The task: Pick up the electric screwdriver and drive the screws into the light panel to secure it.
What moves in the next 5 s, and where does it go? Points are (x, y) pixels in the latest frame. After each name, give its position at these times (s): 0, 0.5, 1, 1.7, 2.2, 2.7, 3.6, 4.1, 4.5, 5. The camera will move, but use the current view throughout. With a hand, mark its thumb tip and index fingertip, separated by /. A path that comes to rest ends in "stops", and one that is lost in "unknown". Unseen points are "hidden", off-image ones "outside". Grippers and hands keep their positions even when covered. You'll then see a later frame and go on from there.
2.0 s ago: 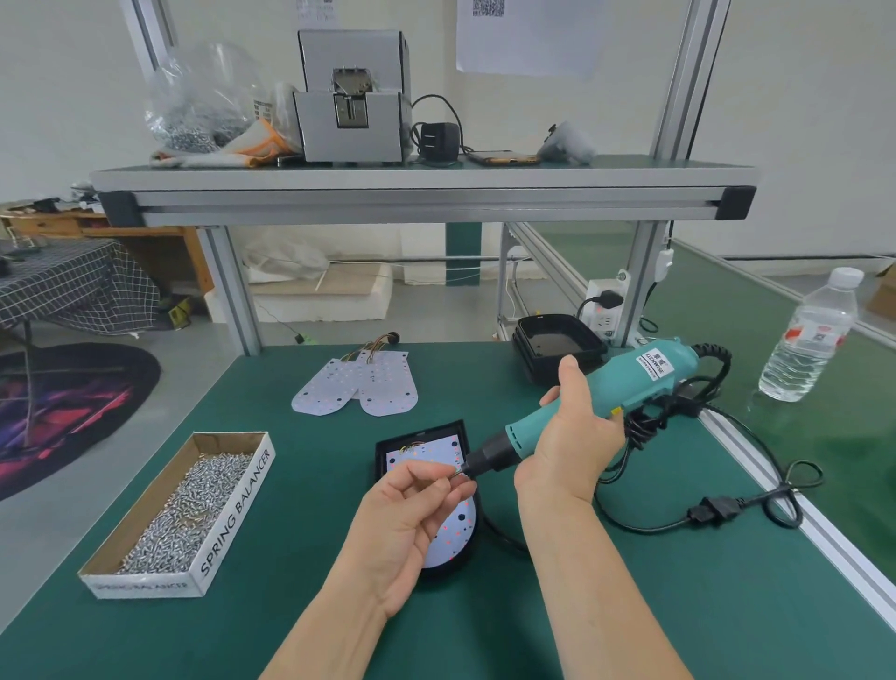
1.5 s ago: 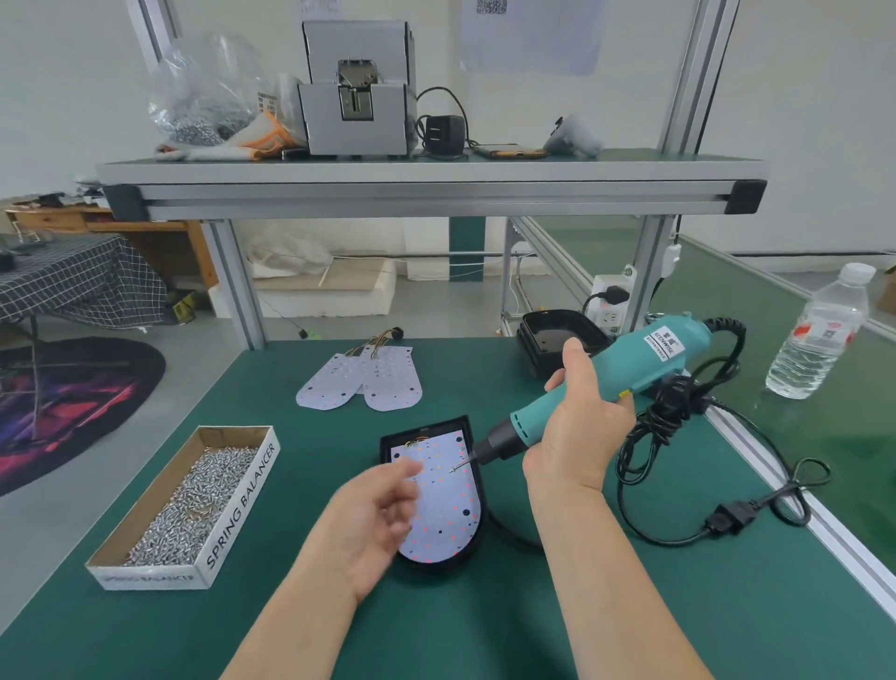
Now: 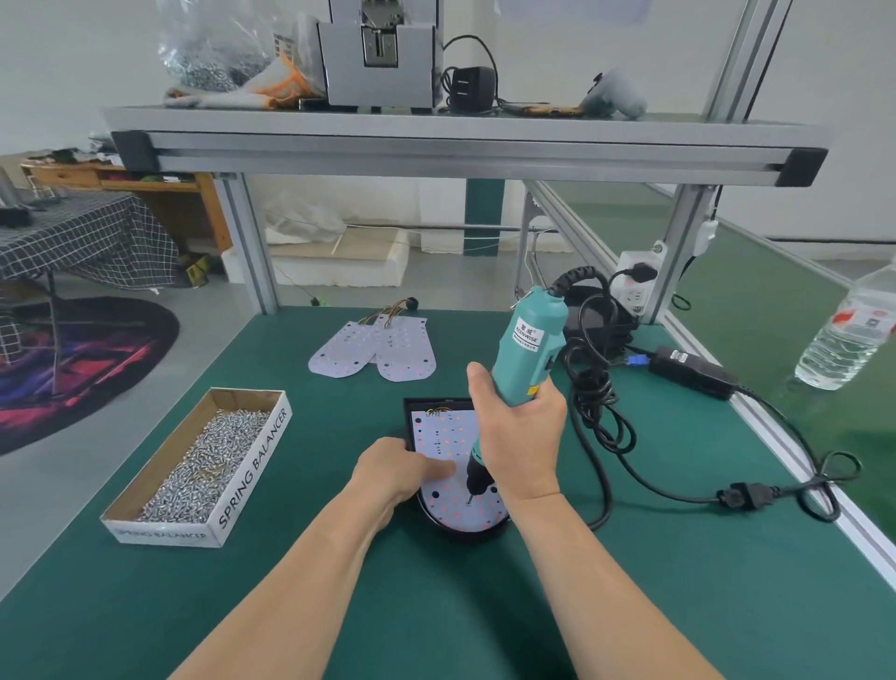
teal electric screwdriver: (515, 381) (533, 359) (592, 352) (581, 326) (563, 323) (562, 325) (580, 341) (585, 335) (518, 298) (466, 313)
left hand: (457, 466)/(432, 466) (449, 469)/(425, 471) (382, 436)/(398, 423) (410, 467)/(433, 451) (414, 419)/(423, 435) (426, 446)/(439, 434) (431, 429)/(433, 420) (440, 433)/(420, 389) (452, 453)/(411, 458) (454, 452)/(444, 451)
right hand: (473, 363)/(506, 399) (478, 342)/(494, 370) (566, 309)/(576, 333) (554, 285)/(563, 314) (537, 285)/(542, 315) (534, 288)/(541, 314) (564, 295)/(571, 318) (564, 294)/(573, 314) (492, 275)/(501, 300) (444, 295)/(455, 324)

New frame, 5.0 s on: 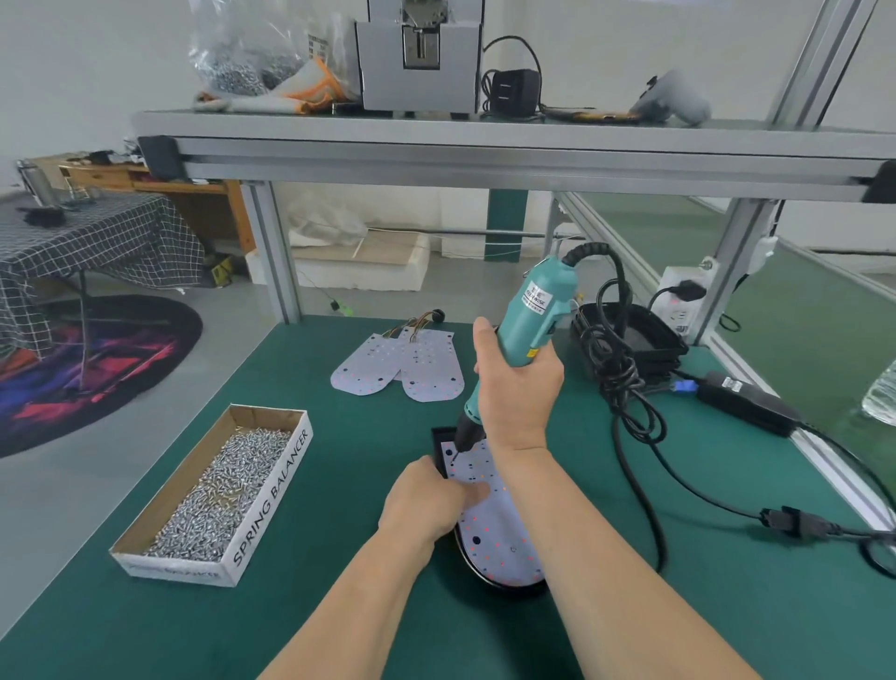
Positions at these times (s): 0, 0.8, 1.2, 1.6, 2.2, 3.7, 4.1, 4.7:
teal electric screwdriver: (518, 348) (476, 348) (537, 322) (758, 413) (712, 469) (724, 487) stops
assembled light panel in black casing: (490, 510) (487, 512) (496, 507) (495, 503) (490, 500) (525, 489) (667, 437) hidden
left hand: (487, 489)/(475, 485) (482, 486)/(464, 489) (489, 490)/(472, 485) (487, 496)/(481, 483) (477, 494)/(469, 480) (424, 431)/(456, 476) (429, 437)/(458, 480) unknown
right hand: (483, 318)/(493, 348) (440, 328)/(465, 356) (495, 290)/(507, 325) (720, 363)/(781, 368) (685, 445)/(749, 436) (564, 469)/(561, 464) (715, 422)/(707, 407) unknown

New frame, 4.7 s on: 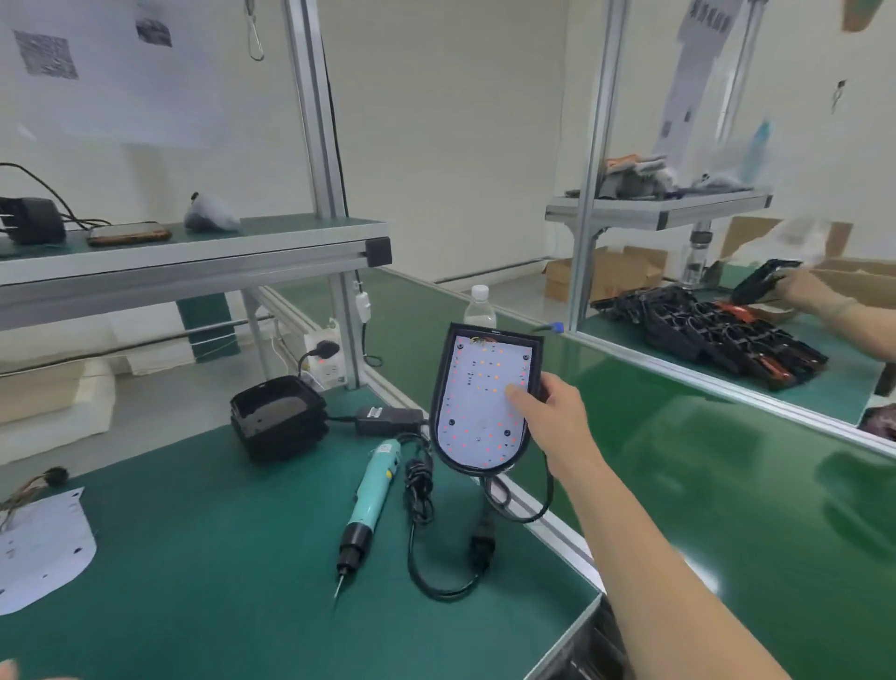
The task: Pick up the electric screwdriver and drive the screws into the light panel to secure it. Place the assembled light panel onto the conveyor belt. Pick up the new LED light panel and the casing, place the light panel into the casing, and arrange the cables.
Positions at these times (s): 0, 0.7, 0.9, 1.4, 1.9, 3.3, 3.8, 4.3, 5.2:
black plastic casing: (277, 407) (277, 407) (277, 407) (277, 407) (277, 407) (277, 407) hidden hidden (92, 608)

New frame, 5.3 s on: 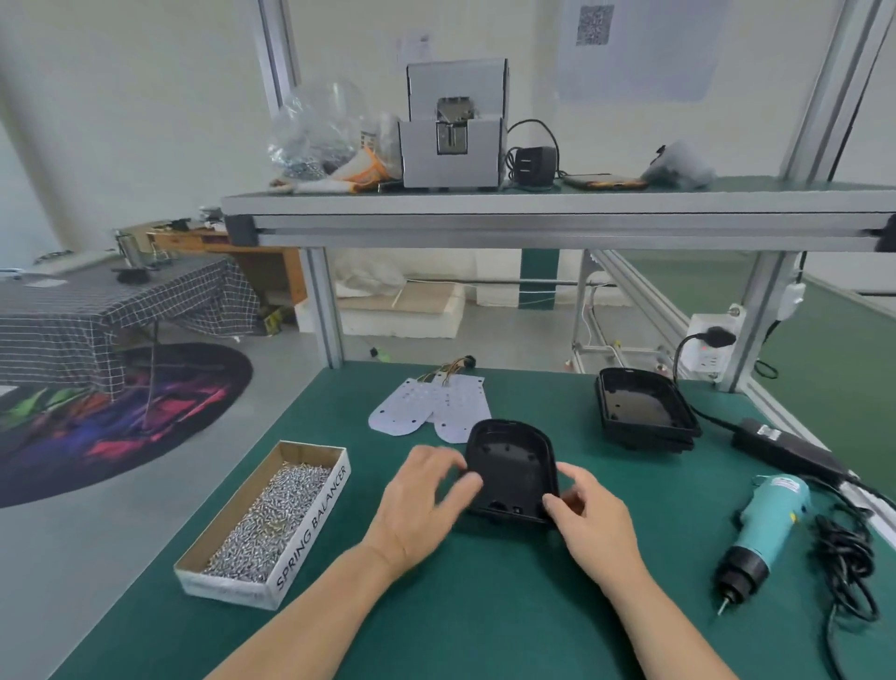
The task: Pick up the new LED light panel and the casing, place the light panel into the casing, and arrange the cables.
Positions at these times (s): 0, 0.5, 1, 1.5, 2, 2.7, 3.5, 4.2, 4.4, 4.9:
black plastic casing: (511, 471) (506, 475) (504, 473) (508, 477) (511, 480) (510, 504) stops
white LED panel with cable: (402, 407) (412, 406) (409, 409) (406, 412) (412, 394) (459, 528) (440, 339) (403, 397) (416, 404) (433, 417)
left hand: (476, 479)/(462, 481) (414, 404)/(381, 402) (420, 406)/(378, 408) (391, 409)/(394, 413) (391, 390)/(396, 396) (433, 503)/(444, 497) (428, 356)/(453, 345) (409, 414)/(425, 415) (420, 421)/(435, 431) (428, 440)/(432, 459)
right hand: (545, 498)/(550, 464) (552, 509)/(545, 485) (552, 510)/(544, 485) (552, 505)/(547, 484) (553, 503)/(547, 487) (547, 423)/(567, 367) (513, 445)/(490, 389) (475, 443)/(461, 444) (461, 458)/(441, 460) (485, 431)/(482, 424)

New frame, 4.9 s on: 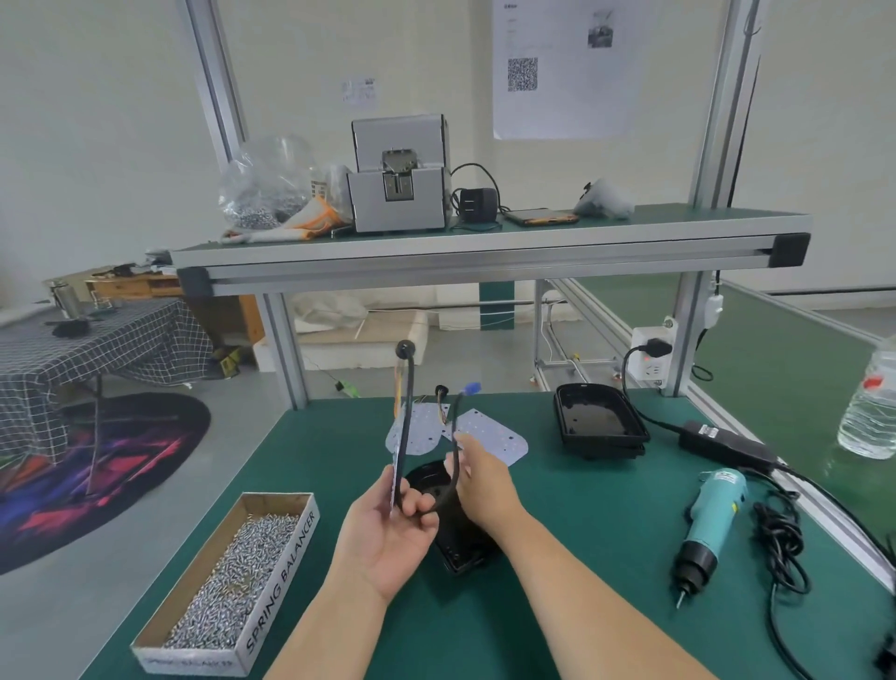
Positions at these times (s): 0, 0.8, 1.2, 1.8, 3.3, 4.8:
black plastic casing: (455, 519) (473, 529) (478, 527) (463, 500) (471, 455) (498, 554)
white LED panel with cable: (400, 449) (431, 482) (432, 489) (409, 466) (406, 425) (439, 486)
left hand: (397, 472)/(402, 491) (419, 488)/(420, 487) (419, 499)/(427, 495) (396, 475)/(405, 475) (397, 441)/(404, 433) (442, 520)/(468, 499)
right hand: (453, 457)/(450, 451) (546, 397)/(546, 429) (567, 429)/(553, 451) (561, 411)/(559, 442) (483, 500)/(468, 487) (507, 470)/(475, 462)

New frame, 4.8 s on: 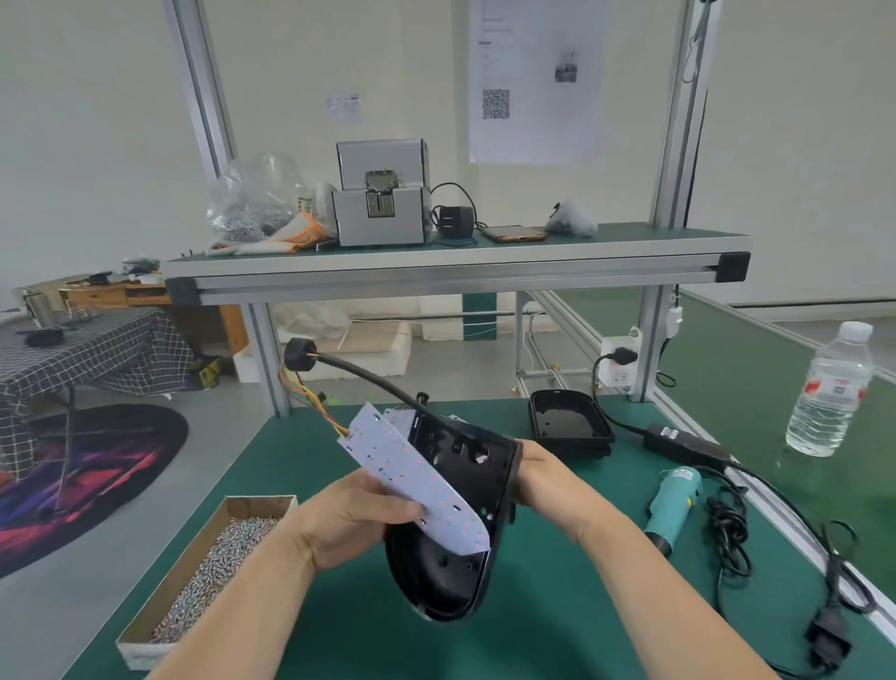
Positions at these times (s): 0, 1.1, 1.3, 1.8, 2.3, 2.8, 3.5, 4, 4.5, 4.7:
black plastic casing: (455, 516) (447, 505) (461, 523) (467, 521) (472, 527) (469, 521) (448, 518) (448, 520) (442, 488) (442, 485)
white LED panel with cable: (416, 481) (386, 508) (398, 525) (400, 521) (403, 531) (402, 533) (382, 512) (392, 512) (410, 509) (409, 497)
left hand: (418, 513)/(442, 493) (371, 526)/(410, 497) (400, 514)/(426, 501) (400, 507)/(426, 498) (405, 520)/(427, 507) (407, 523)/(424, 515) (385, 504)/(409, 488) (400, 502)/(417, 489) (408, 493)/(423, 479) (402, 477)/(416, 461)
right hand: (479, 467)/(449, 459) (516, 487)/(489, 478) (512, 505)/(493, 508) (462, 461)/(461, 427) (466, 476)/(477, 451) (472, 461)/(480, 461) (473, 448)/(476, 474) (472, 451)/(492, 471) (490, 466)/(476, 468) (488, 457)/(467, 448)

